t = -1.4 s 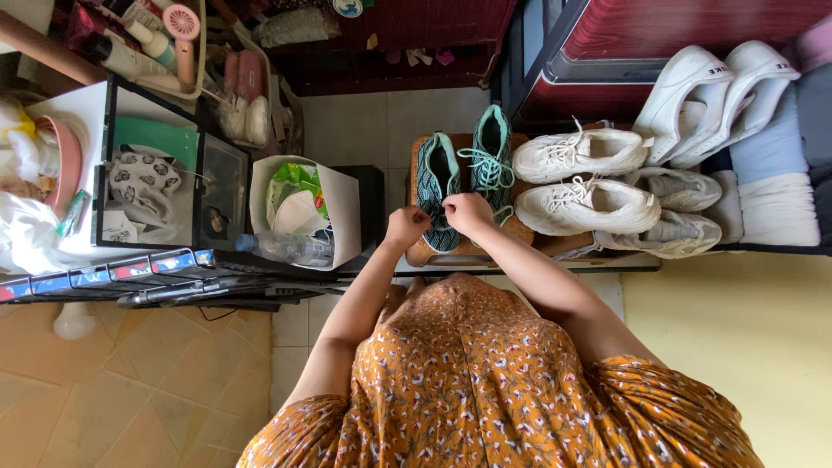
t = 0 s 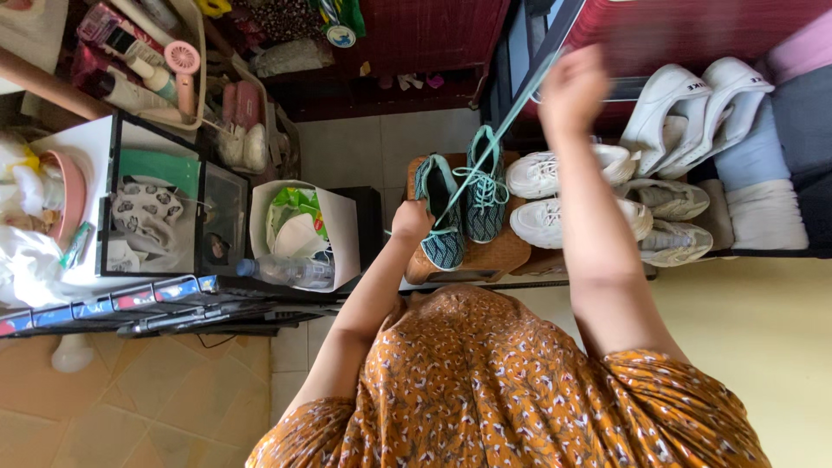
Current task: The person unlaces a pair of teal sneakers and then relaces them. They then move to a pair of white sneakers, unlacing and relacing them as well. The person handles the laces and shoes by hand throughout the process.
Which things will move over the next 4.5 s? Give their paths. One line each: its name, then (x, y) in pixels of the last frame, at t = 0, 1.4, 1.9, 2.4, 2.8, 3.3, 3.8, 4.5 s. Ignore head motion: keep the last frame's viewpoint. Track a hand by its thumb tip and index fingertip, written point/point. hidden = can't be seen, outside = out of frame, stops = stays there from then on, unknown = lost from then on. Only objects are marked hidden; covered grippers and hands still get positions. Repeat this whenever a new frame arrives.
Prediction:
mint green shoelace: (458, 195) (442, 210) (446, 219) (446, 222) (448, 223) (425, 231) (428, 219) (427, 223)
left hand: (430, 212)/(424, 208) (441, 207)/(438, 207) (440, 216)/(438, 218) (443, 224)/(442, 215) (443, 222)/(444, 216) (395, 193)/(396, 191) (413, 206)/(413, 196) (417, 224)/(417, 220)
right hand: (556, 66)/(555, 71) (446, 216)/(444, 214) (461, 220)/(461, 217) (459, 222)/(460, 220) (456, 220)/(456, 218) (463, 213)/(447, 210) (459, 213)/(446, 210) (443, 200)/(441, 196)

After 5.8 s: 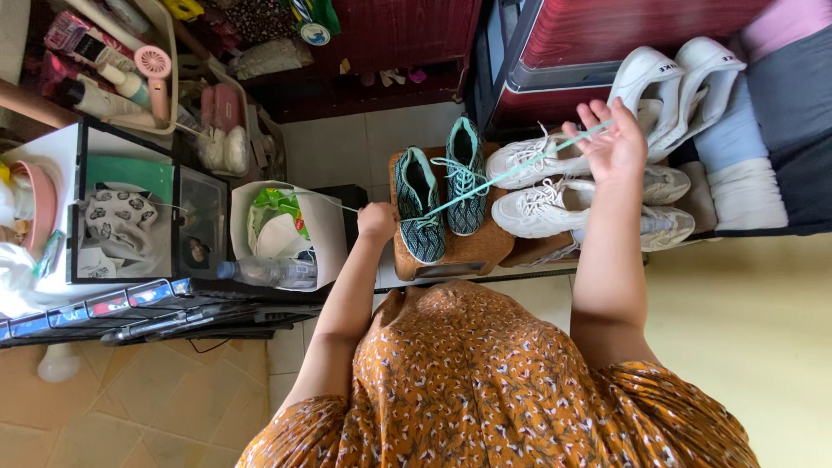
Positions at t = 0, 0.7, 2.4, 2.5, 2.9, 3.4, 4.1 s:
mint green shoelace: (434, 211) (443, 213) (416, 219) (412, 216) (411, 215) (410, 212) (420, 214)
left hand: (393, 219)/(397, 217) (428, 206)/(433, 201) (360, 182)/(356, 181) (287, 178)/(287, 178) (362, 191)/(363, 220) (325, 177)/(330, 185) (409, 210)/(408, 206)
right hand: (610, 107)/(603, 112) (606, 112)/(611, 109) (443, 199)/(443, 197) (445, 197)/(444, 195) (440, 198)/(439, 196) (439, 198)/(438, 194) (436, 201)/(429, 199)

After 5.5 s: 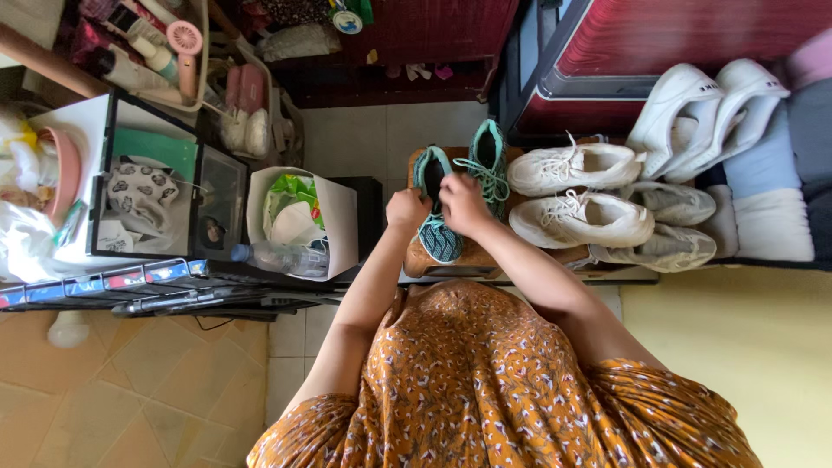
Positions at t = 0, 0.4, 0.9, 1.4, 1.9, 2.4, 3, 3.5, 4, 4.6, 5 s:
mint green shoelace: (434, 218) (453, 205) (458, 208) (453, 208) (452, 211) (441, 216) (440, 213) (430, 203) (425, 218) (432, 221) (433, 219)
left hand: (431, 199)/(420, 199) (429, 196)/(417, 201) (431, 200)/(429, 200) (443, 201)/(446, 194) (448, 205)/(450, 195) (401, 155)/(400, 154) (422, 209)/(422, 200) (378, 182)/(383, 184) (345, 162)/(352, 157) (432, 212)/(421, 207) (428, 206)/(418, 203)
right hand: (447, 204)/(445, 201) (633, 113)/(631, 112) (605, 136)/(612, 130) (475, 193)/(477, 196) (464, 201)/(464, 199) (468, 195)/(460, 190) (465, 198)/(455, 191) (449, 209)/(451, 206) stops

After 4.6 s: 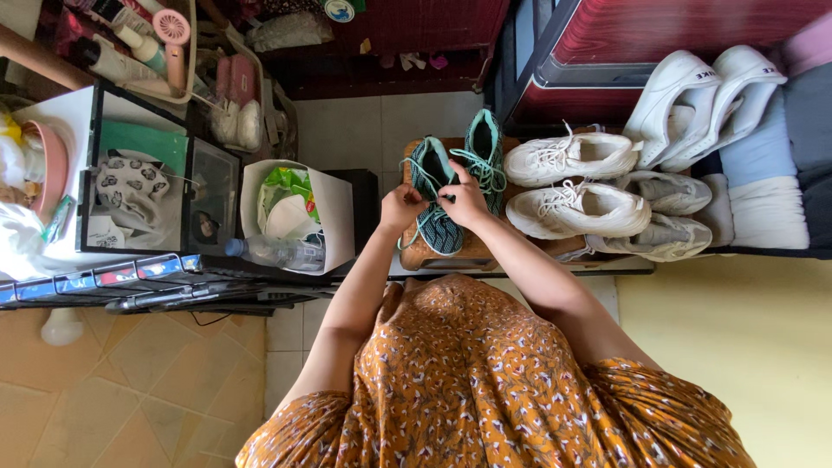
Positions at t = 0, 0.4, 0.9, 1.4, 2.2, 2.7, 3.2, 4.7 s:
mint green shoelace: (428, 213) (428, 211) (429, 208) (434, 209) (454, 196) (449, 201) (449, 205) (432, 193)
left hand: (427, 204)/(416, 200) (424, 198)/(413, 195) (426, 196)/(412, 199) (430, 200)/(417, 203) (432, 190)/(429, 170) (442, 189)/(446, 183) (442, 192)/(443, 188) (376, 187)/(366, 193)
right hand: (440, 203)/(440, 198) (443, 204)/(440, 200) (442, 201)/(439, 193) (442, 200)/(438, 197) (573, 126)/(572, 122) (462, 186)/(459, 182) (453, 185)/(449, 180) (454, 180)/(453, 176)

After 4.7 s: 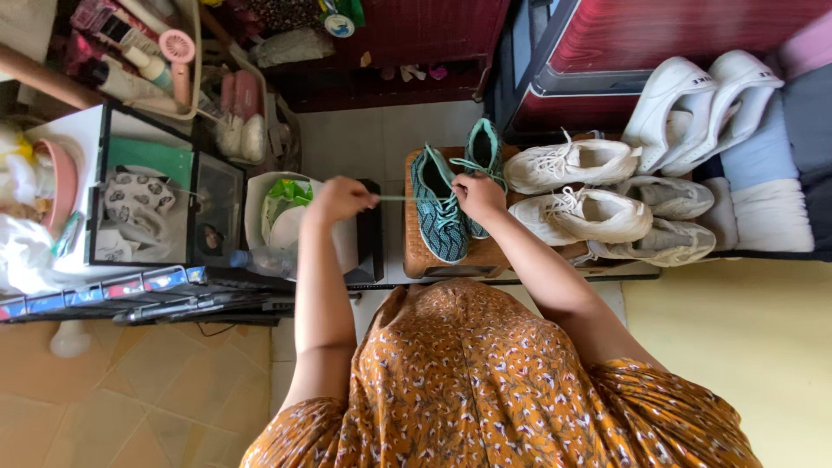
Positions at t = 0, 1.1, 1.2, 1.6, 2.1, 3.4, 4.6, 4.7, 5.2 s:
left hand: (377, 197)/(367, 202) (427, 199)/(422, 197) (427, 200)/(423, 199) (423, 201)/(424, 201) (426, 194)/(424, 209) (444, 173)/(436, 174) (431, 182)/(426, 180) (431, 183)/(426, 181) (429, 188)/(434, 193)
right hand: (455, 189)/(454, 185) (448, 193)/(442, 191) (447, 196)/(441, 194) (440, 195)/(437, 194) (438, 198)/(439, 197) (432, 191)/(437, 183) (446, 189)/(438, 172) (446, 195)/(439, 170) (436, 192)/(440, 189)

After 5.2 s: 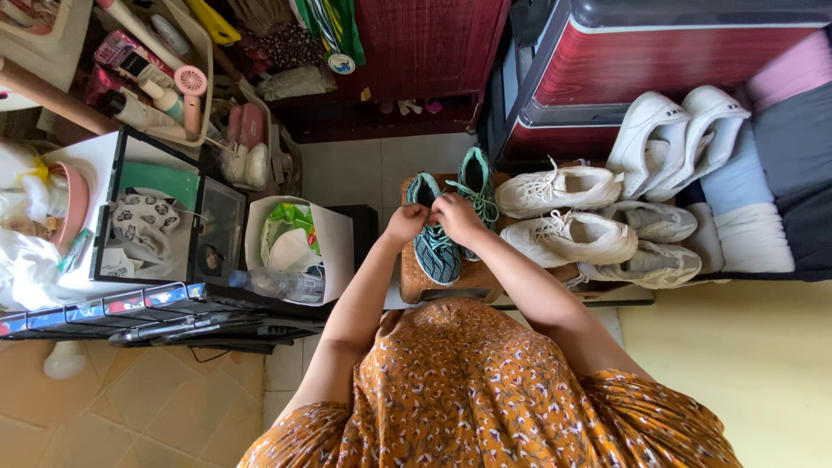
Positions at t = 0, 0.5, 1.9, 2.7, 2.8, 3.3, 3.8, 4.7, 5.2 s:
left hand: (426, 211)/(431, 215) (418, 215)/(423, 210) (427, 206)/(432, 212) (435, 221)/(433, 211) (437, 222)/(426, 211) (432, 224)/(426, 213) (427, 215)/(430, 202) (405, 199)/(407, 188) (430, 219)/(429, 211)
right hand: (432, 214)/(436, 212) (453, 216)/(459, 219) (441, 217)/(449, 217) (441, 215)/(440, 209) (440, 212)/(445, 207) (440, 219)/(439, 209) (439, 221)/(433, 208) (475, 191)/(471, 197) (467, 187)/(466, 183)

